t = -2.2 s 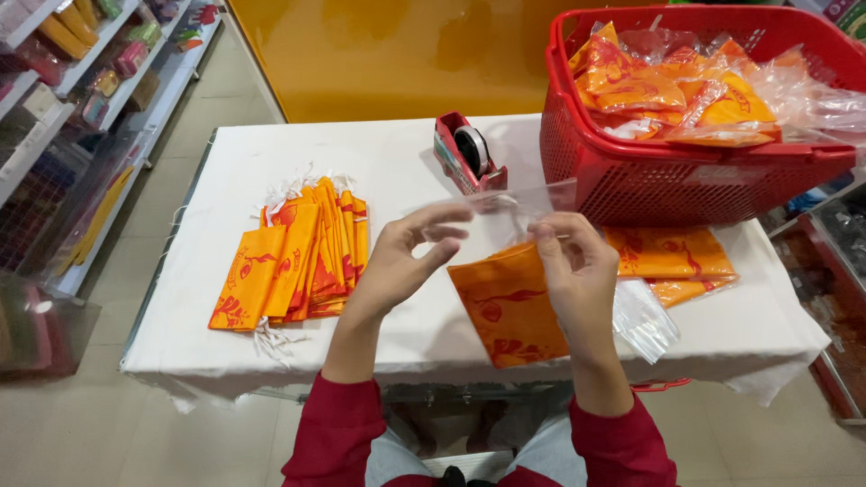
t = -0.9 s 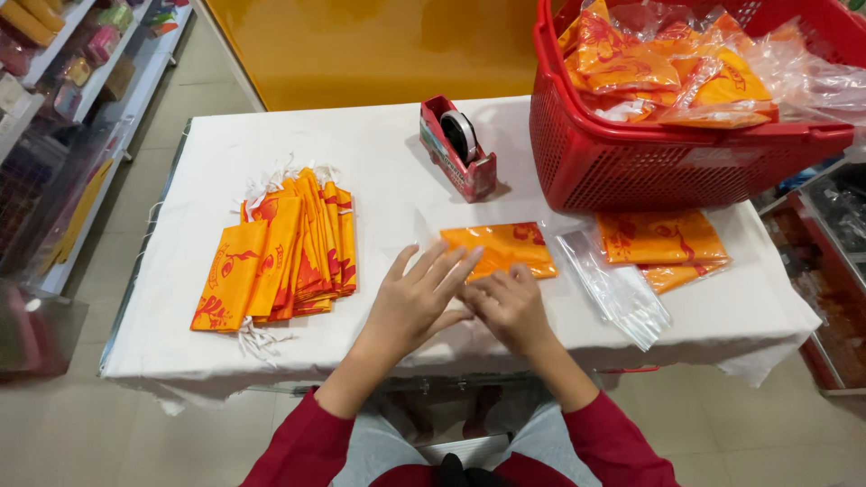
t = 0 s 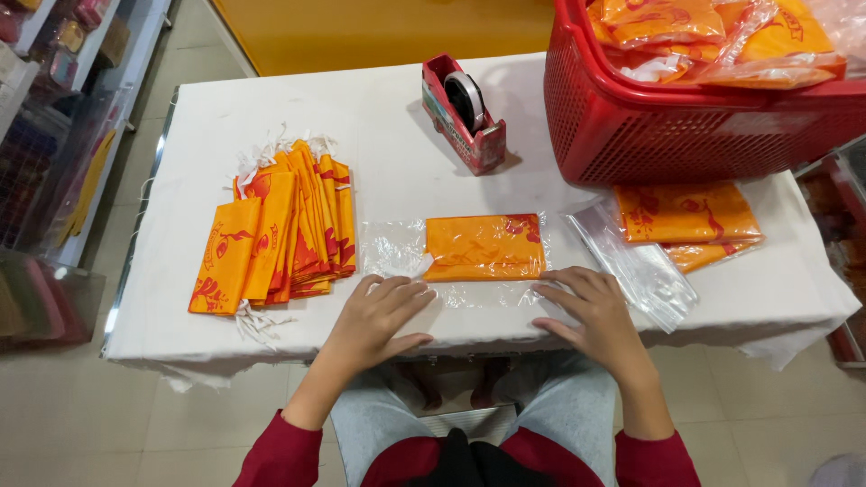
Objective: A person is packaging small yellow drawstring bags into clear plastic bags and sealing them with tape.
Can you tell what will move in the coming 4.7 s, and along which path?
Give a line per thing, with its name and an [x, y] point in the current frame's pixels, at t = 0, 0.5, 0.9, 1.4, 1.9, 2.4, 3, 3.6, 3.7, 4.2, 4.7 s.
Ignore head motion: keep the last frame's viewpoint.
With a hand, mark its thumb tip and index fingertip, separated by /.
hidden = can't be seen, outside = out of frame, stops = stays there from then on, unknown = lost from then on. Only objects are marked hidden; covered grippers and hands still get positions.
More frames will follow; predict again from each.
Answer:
yellow drawstring bag in clear plastic sleeve: [476, 252] [473, 273] [473, 261] [475, 253] [473, 259] stops
left hand: [432, 335]/[434, 295] [418, 344]/[420, 314] [395, 312]/[398, 297] [390, 293]/[396, 287] [387, 283]/[390, 281] [383, 282]/[384, 273] [375, 275]/[374, 279] stops
right hand: [535, 317]/[535, 293] [550, 320]/[542, 320] [551, 281]/[546, 282] [555, 270]/[550, 269] [554, 266]/[548, 267] [555, 261]/[551, 270] [557, 258]/[554, 264] [554, 266]/[555, 272] [553, 267]/[556, 273] stops

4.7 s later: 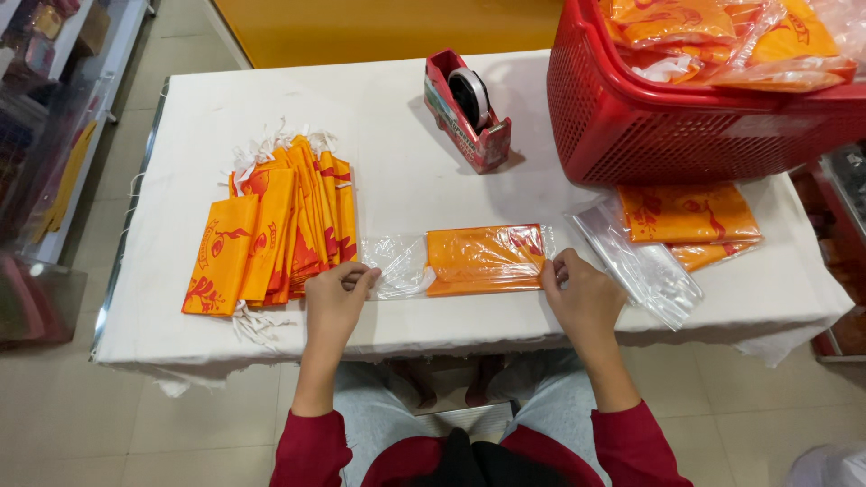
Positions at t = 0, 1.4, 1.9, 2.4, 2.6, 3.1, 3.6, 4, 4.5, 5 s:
left hand: [378, 272]/[373, 275] [524, 264]/[518, 229] [509, 267]/[500, 232] [504, 268]/[501, 232] [503, 268]/[500, 233] [507, 276]/[503, 236] [488, 279]/[484, 243] [445, 269]/[440, 232] [406, 266]/[398, 233] [407, 262]/[378, 229]
right hand: [549, 268]/[558, 276] [550, 266]/[558, 275] [549, 268]/[558, 276] [552, 267]/[567, 274] [567, 257]/[583, 244] [471, 247]/[462, 215] [480, 251]/[467, 214] [474, 254]/[464, 221] stops

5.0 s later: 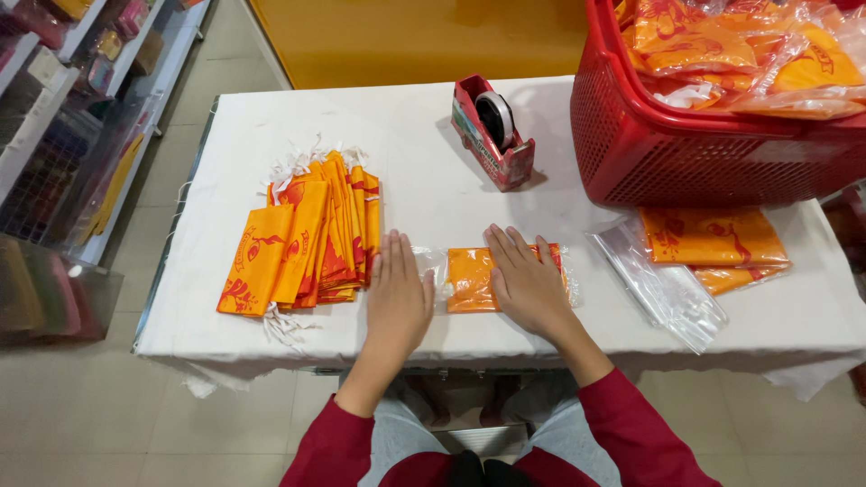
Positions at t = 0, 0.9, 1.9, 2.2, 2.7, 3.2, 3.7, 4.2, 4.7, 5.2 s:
left hand: [430, 273]/[404, 240] [468, 274]/[464, 242] [486, 276]/[485, 242] stops
right hand: [493, 270]/[486, 238] [494, 270]/[486, 238] [495, 270]/[490, 238] [512, 272]/[507, 239] [549, 260]/[551, 223] [525, 125]/[521, 143] [514, 132]/[512, 144] [527, 131]/[520, 149] [533, 152]/[528, 170] [525, 160]/[523, 170]

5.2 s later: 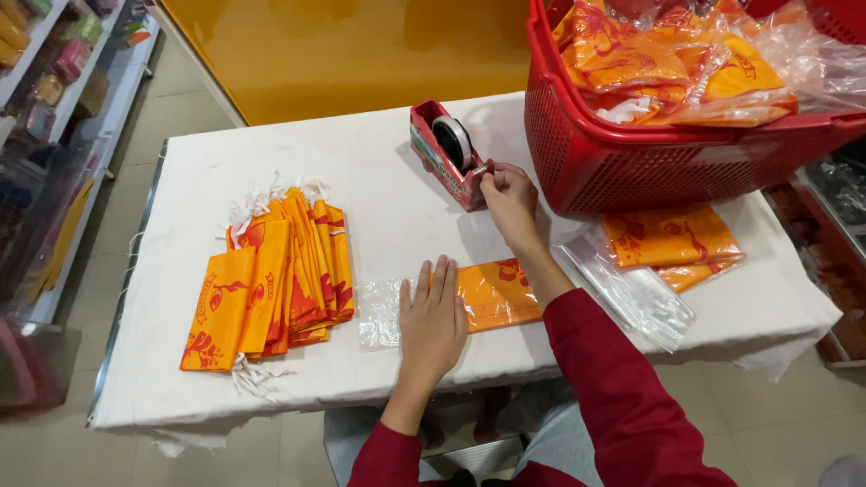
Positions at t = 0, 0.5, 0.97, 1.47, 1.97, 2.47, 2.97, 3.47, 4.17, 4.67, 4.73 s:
left hand: [459, 297]/[455, 265] [457, 300]/[453, 266] [458, 300]/[454, 266] [457, 300]/[453, 266] [458, 301]/[454, 267] [457, 300]/[453, 268] [460, 299]/[455, 266] [460, 299]/[454, 266] [456, 298]/[452, 266] [430, 307]/[436, 275] [430, 308]/[436, 275]
right hand: [484, 178]/[483, 187] [492, 241]/[493, 259] [497, 285]/[516, 304] [503, 288]/[520, 302] [495, 292]/[514, 304] [499, 305]/[507, 303] [500, 306]/[508, 293] [508, 296]/[542, 281] [480, 315]/[470, 276] [485, 313]/[472, 277] [487, 308]/[474, 273]

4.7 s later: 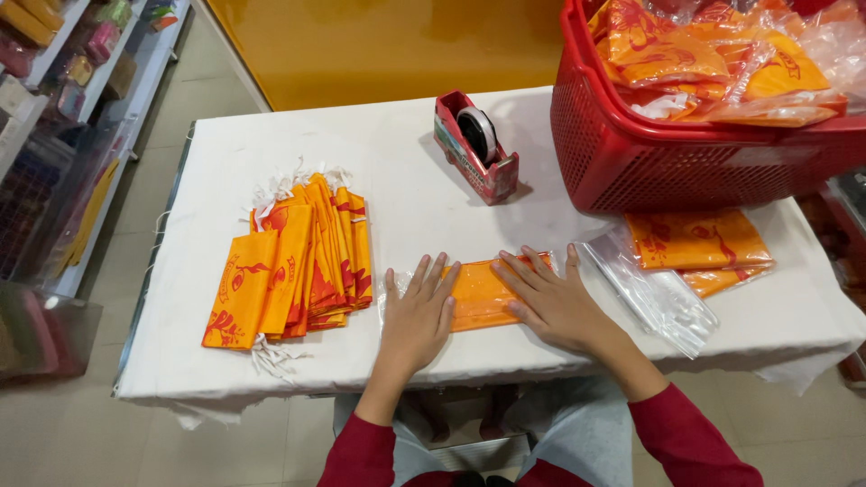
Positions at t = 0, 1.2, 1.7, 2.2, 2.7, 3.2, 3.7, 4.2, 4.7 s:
right hand: [508, 301]/[495, 266] [514, 152]/[511, 169] [514, 173]/[512, 186] [512, 180]/[513, 190] [476, 283]/[477, 297] [461, 299]/[475, 307] [459, 298]/[477, 307] [461, 306]/[471, 305] [467, 307]/[479, 283]

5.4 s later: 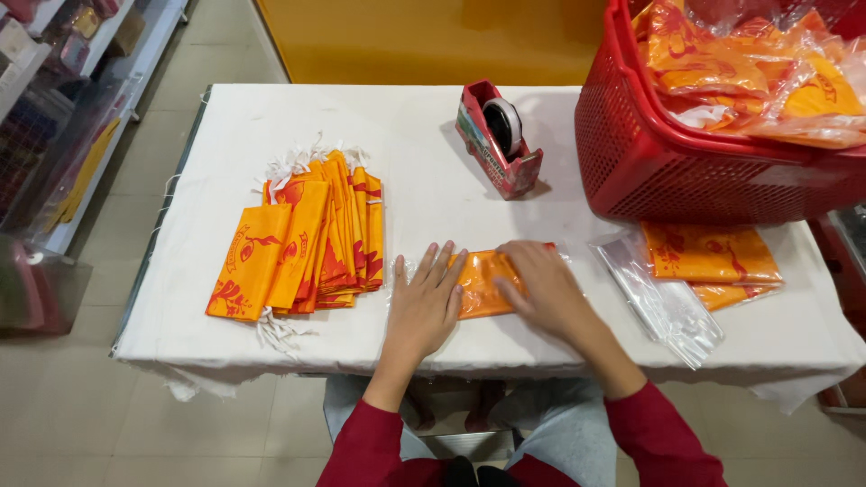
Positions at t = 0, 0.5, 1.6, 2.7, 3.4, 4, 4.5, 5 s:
yellow drawstring bag in clear plastic sleeve: [492, 283] [507, 289] [528, 297] [521, 298] [521, 294] stops
left hand: [460, 287]/[467, 255] [398, 300]/[417, 261] [454, 349]/[495, 333] [492, 328]/[490, 331] [493, 326]/[491, 331] [502, 319]/[497, 295] [540, 339]/[535, 294] [534, 344]/[530, 295]
right hand: [496, 283]/[496, 258] [525, 323]/[486, 294] [529, 358]/[528, 344] [557, 334]/[552, 334] [562, 309]/[557, 310] [555, 306]/[553, 312] [551, 306]/[554, 313] [534, 321]/[533, 289]

